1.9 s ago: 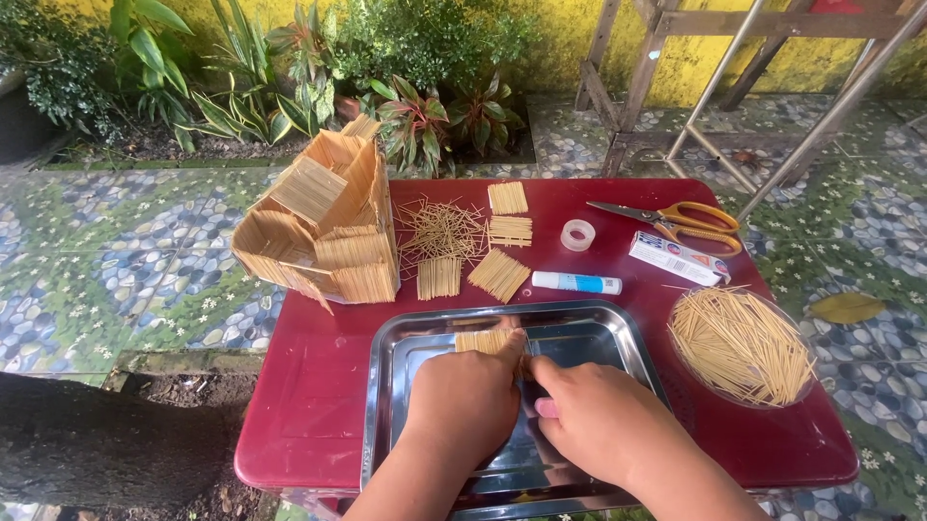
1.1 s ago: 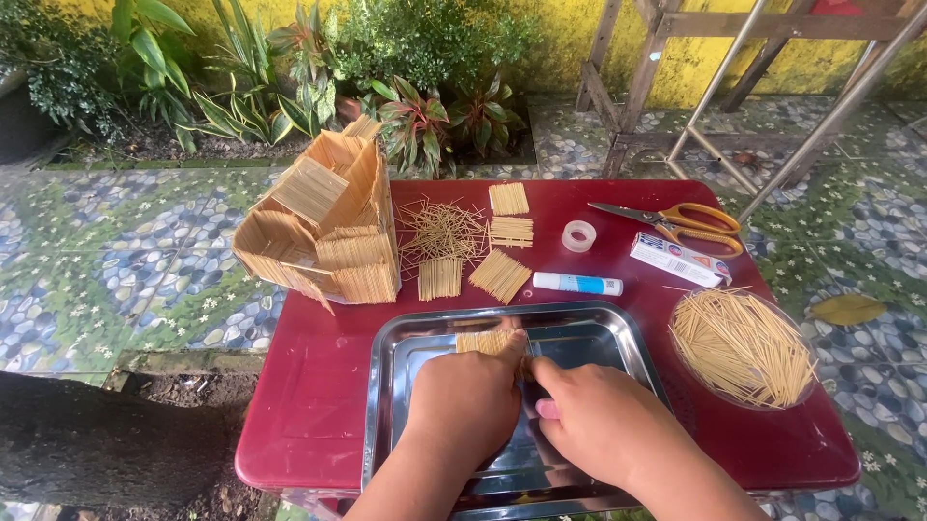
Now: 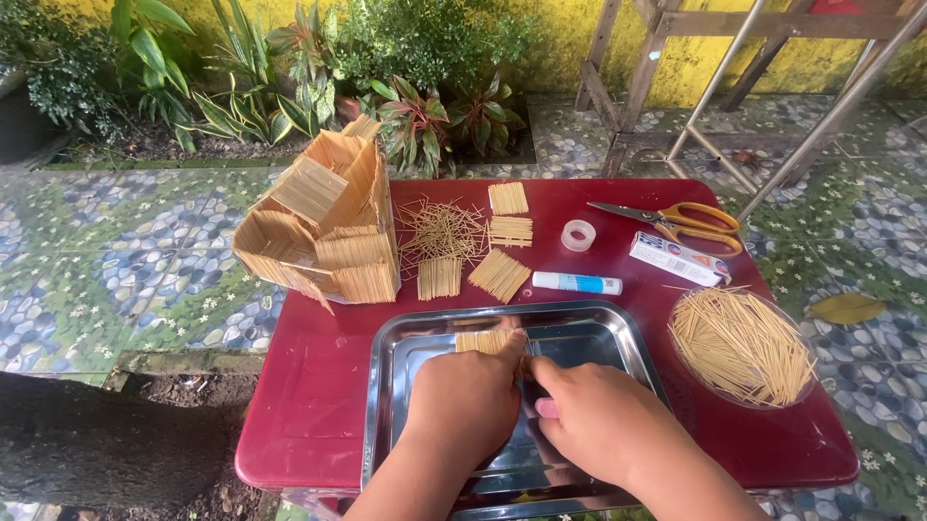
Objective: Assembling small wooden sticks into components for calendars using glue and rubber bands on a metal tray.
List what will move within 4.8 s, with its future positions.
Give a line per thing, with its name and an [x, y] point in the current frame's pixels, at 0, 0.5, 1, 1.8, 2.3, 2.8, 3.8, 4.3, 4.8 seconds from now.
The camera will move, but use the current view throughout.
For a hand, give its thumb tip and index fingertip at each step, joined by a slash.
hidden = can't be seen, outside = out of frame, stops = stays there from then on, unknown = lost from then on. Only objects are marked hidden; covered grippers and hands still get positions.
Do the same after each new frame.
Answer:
right hand: [546, 407]/[544, 388] [545, 408]/[544, 390] [548, 409]/[544, 388] [544, 409]/[545, 389] [546, 409]/[542, 386] [545, 412]/[541, 384] [546, 409]/[545, 387] [543, 416]/[542, 398] [546, 418]/[549, 417]

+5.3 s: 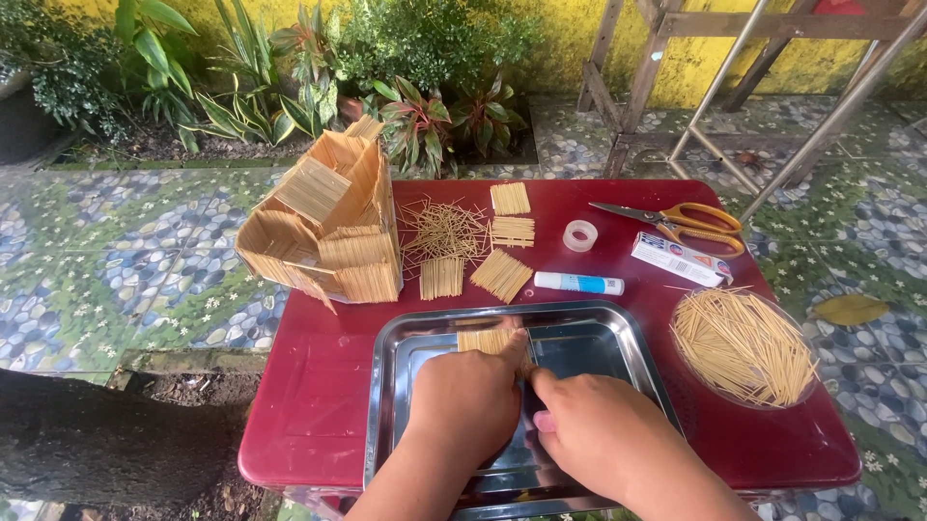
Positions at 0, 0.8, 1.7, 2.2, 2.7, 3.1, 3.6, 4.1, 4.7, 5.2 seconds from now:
left hand: [502, 380]/[518, 335] [502, 382]/[518, 337] [488, 386]/[496, 374] [483, 389]/[502, 351] [480, 343]/[511, 312] [427, 346]/[453, 330] [450, 367]/[477, 352] [444, 364]/[472, 353] [462, 374]/[487, 360] [465, 377]/[486, 363]
right hand: [543, 417]/[549, 408] [544, 412]/[555, 408] [570, 388]/[534, 356] [565, 387]/[543, 356] [734, 301]/[704, 299] [715, 333]/[736, 358] [702, 344]/[724, 359] [724, 337]/[728, 363] [731, 329]/[725, 349] [710, 346]/[726, 367]

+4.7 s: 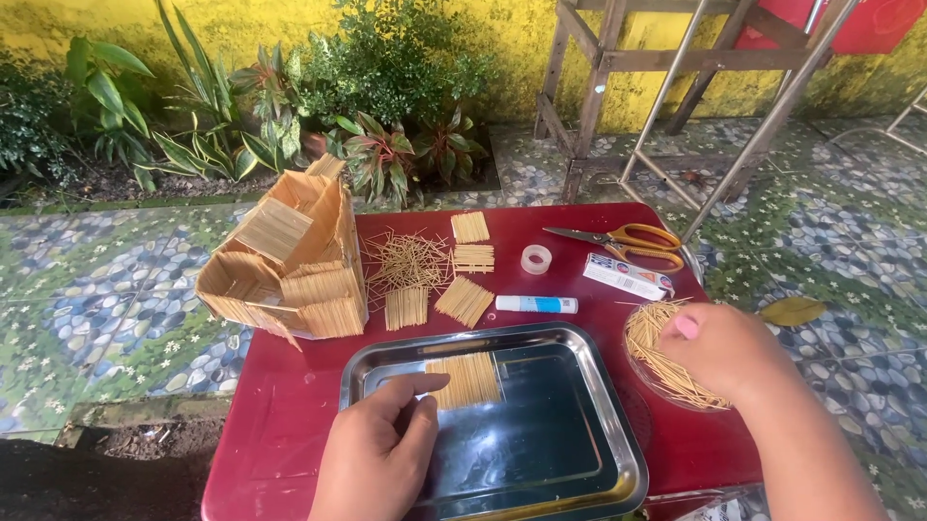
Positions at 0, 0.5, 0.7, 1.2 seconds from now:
right hand: [670, 340]/[668, 358] [654, 357]/[669, 376] [651, 356]/[674, 376] [651, 343]/[662, 369]

